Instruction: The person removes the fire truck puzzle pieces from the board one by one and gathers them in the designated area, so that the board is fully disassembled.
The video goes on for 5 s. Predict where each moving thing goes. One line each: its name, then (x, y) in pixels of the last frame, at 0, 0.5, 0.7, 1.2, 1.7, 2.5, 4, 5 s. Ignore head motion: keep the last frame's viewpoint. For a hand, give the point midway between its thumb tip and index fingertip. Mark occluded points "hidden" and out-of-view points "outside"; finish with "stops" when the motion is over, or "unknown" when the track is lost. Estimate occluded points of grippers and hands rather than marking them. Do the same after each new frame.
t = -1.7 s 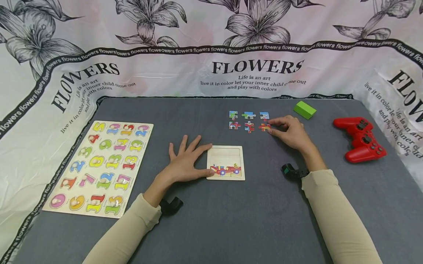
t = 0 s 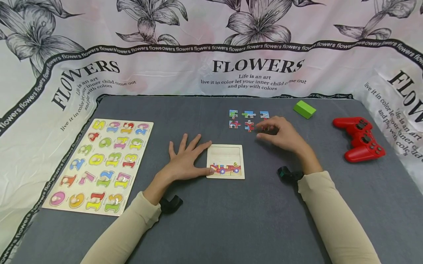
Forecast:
right hand: (259, 132) (240, 153) (240, 153) (240, 155) (239, 155) (221, 168) (222, 170) (218, 173)

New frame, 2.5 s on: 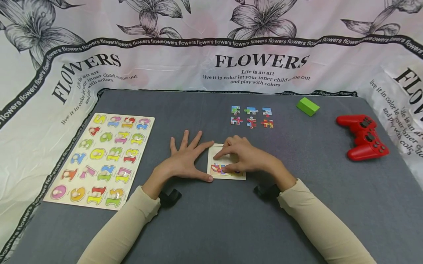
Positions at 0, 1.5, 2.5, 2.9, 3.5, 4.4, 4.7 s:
red and white striped jigsaw piece: (215, 169) (215, 169) (216, 167) (217, 166) (228, 146) (236, 135) (236, 135)
right hand: (222, 165) (223, 167) (219, 170) (221, 168) (232, 147) (239, 136) (241, 136)

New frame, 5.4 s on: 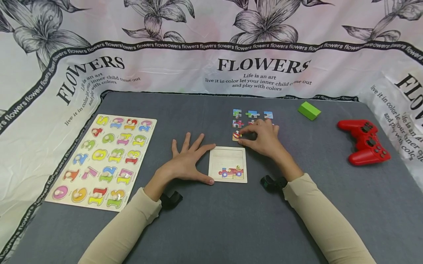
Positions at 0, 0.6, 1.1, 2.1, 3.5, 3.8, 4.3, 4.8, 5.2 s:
right hand: (242, 137) (242, 137) (242, 136) (236, 163) (231, 171) (231, 172) stops

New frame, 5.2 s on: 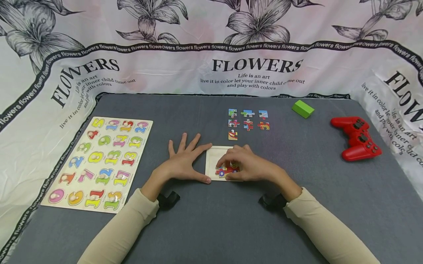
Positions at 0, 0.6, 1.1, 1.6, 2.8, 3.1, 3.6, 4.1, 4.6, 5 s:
red jigsaw piece with wheel and side tabs: (223, 172) (222, 171) (223, 172) (224, 171) (224, 166) (227, 158) (246, 143) (248, 142) stops
right hand: (225, 173) (225, 173) (228, 170) (227, 173) (226, 168) (230, 161) (248, 145) (249, 141) (254, 142) (254, 139)

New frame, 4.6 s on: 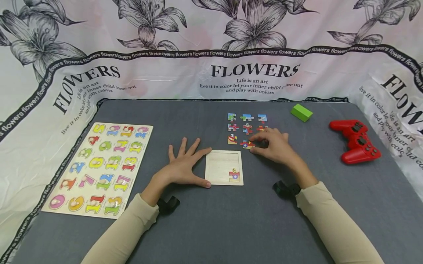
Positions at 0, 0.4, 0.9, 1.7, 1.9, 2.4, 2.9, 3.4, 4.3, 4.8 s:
corner jigsaw piece with wheel: (235, 175) (235, 175) (235, 175) (235, 175) (235, 175) (235, 174) (234, 174) (233, 173) (235, 168) (246, 153)
right hand: (253, 146) (253, 143) (253, 141) (235, 166) (233, 177) (235, 179) (234, 179) (234, 179) (236, 172) (246, 156)

